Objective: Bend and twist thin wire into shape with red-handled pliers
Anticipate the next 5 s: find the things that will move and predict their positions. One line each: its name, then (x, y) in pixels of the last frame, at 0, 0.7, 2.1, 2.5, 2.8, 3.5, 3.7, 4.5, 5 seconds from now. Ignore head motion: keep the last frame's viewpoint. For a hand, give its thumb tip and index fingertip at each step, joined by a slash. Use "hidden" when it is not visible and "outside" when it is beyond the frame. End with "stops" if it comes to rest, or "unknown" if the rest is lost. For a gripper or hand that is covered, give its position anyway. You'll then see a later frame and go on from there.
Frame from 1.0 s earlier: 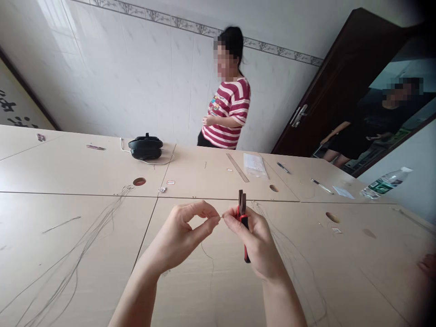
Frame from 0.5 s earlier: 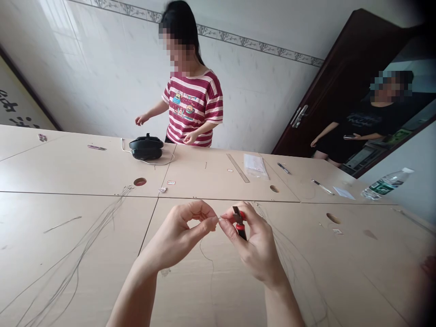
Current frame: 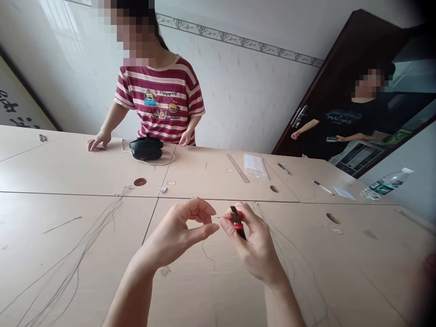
thin wire strand: (207, 254) (200, 259) (204, 259) (206, 258) (206, 259) (204, 261) stops
left hand: (217, 224)/(214, 221) (211, 217)/(211, 225) (216, 220)/(217, 226) stops

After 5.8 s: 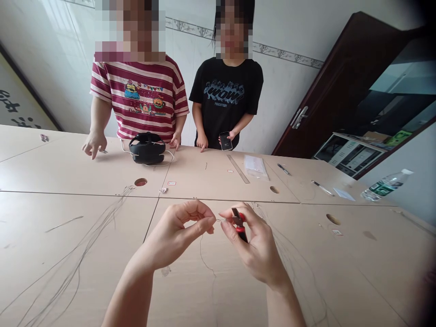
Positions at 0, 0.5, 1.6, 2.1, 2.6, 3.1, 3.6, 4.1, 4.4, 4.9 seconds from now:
red and black handled pliers: (239, 225) (238, 221) (239, 217) (245, 217) (246, 217) (235, 196) (233, 178) (233, 172) (231, 189) (229, 216)
thin wire strand: (204, 260) (204, 260) (213, 258) (209, 264) (207, 261) (198, 263) (194, 263) (191, 261) (192, 258) (193, 256)
left hand: (213, 218)/(212, 226) (213, 217)/(214, 225) (221, 211)/(222, 221) (219, 226)/(221, 234) (216, 223)/(214, 231) (208, 218)/(206, 229) (206, 217)/(204, 230) (204, 217)/(201, 230) (201, 212)/(198, 225) (203, 210)/(202, 223)
right hand: (225, 221)/(223, 221) (225, 218)/(229, 229) (226, 212)/(227, 222) (228, 214)/(231, 226) (228, 213)/(230, 226) (226, 190)/(225, 179) (227, 171)/(230, 166) (225, 165)/(232, 167) (222, 184)/(221, 180) (211, 213)/(209, 211)

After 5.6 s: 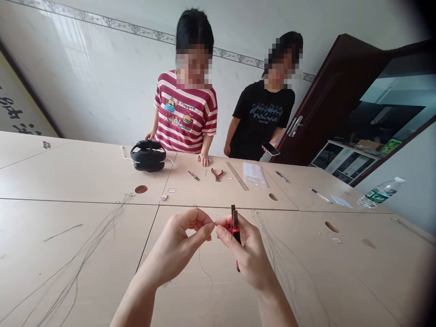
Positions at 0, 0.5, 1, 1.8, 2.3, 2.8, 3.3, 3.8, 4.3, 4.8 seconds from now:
red and black handled pliers: (236, 231) (240, 227) (243, 227) (234, 229) (231, 231) (239, 234) (248, 236) (258, 230) (243, 225) (223, 232)
thin wire strand: (202, 267) (205, 265) (208, 251) (184, 211) (172, 215) (166, 218) (189, 222) (215, 254) (202, 237) (186, 216)
left hand: (214, 222)/(212, 234) (222, 230)/(223, 230) (205, 213)/(200, 196) (158, 195)/(164, 201) (110, 195)/(132, 175) (105, 197)/(125, 180) (164, 189)/(184, 185) (220, 225)/(231, 249) (186, 252)/(191, 304) (145, 187)/(165, 169)
right hand: (218, 226)/(217, 232) (224, 220)/(226, 233) (226, 218)/(229, 231) (219, 222)/(221, 233) (215, 225)/(218, 235) (223, 225)/(224, 235) (237, 228)/(234, 237) (248, 223)/(245, 231) (233, 214)/(230, 223) (209, 224)/(210, 234)

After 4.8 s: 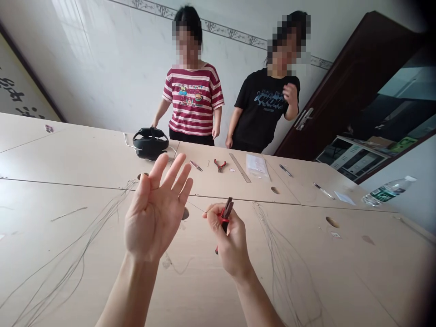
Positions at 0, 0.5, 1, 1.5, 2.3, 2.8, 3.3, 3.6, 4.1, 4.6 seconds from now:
red and black handled pliers: (225, 221) (228, 219) (226, 223) (233, 223) (241, 219) (242, 219) (241, 219) (241, 219) (240, 218) (237, 220)
thin wire strand: (187, 203) (180, 197) (177, 203) (206, 226) (215, 237) (217, 240) (218, 248) (216, 244) (206, 226) (198, 204)
left hand: (146, 172)/(166, 154) (139, 176)/(159, 155) (128, 173)/(150, 157) (212, 193)/(214, 220) (223, 219)/(214, 238) (226, 224)/(213, 241) (230, 235)/(225, 254) (227, 226)/(227, 250) (198, 261)/(190, 300) (165, 177)/(194, 177)
right hand: (211, 212)/(211, 222) (213, 211)/(214, 220) (211, 215)/(212, 225) (218, 216)/(220, 225) (227, 208)/(228, 220) (228, 209)/(229, 219) (227, 211)/(228, 221) (226, 214)/(230, 223) (227, 211)/(227, 221) (222, 213)/(224, 223)

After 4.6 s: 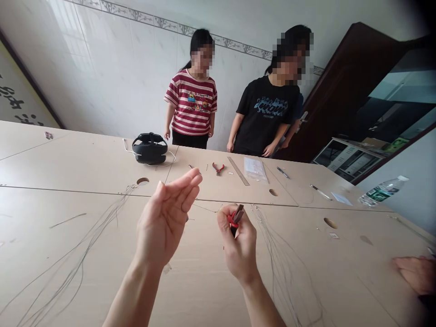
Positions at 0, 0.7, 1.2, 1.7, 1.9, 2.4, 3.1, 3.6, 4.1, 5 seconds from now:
red and black handled pliers: (234, 222) (235, 223) (256, 216) (244, 221) (240, 222) (237, 222) (240, 231) (237, 221) (229, 223) (227, 226)
thin wire strand: (196, 206) (205, 213) (210, 216) (213, 231) (213, 243) (189, 220) (209, 238) (202, 243) (188, 211) (201, 227)
left hand: (165, 182)/(193, 181) (208, 206)/(214, 202) unknown
right hand: (220, 215)/(222, 225) (222, 214)/(222, 222) (244, 207)/(243, 216) (230, 213)/(231, 222) (225, 215)/(228, 224) (223, 214)/(225, 224) (225, 222)/(227, 229) (224, 214)/(225, 224) (215, 216)/(217, 227) (213, 217)/(214, 225)

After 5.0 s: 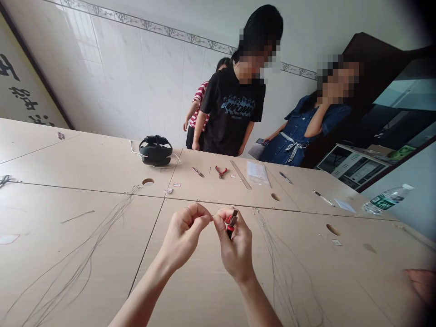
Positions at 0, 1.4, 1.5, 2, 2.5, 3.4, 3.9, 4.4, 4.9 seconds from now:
red and black handled pliers: (231, 225) (213, 220) (212, 220) (211, 220) (210, 220) (214, 218) (216, 217) (223, 214) (219, 214)
thin wire strand: (206, 225) (198, 201) (197, 200) (200, 205) (200, 205) (203, 213) (205, 215) (207, 226) (199, 210)
left hand: (207, 217)/(207, 227) (193, 204)/(190, 214) (193, 204)/(190, 213) (199, 212)/(200, 219) (199, 211)/(200, 219) unknown

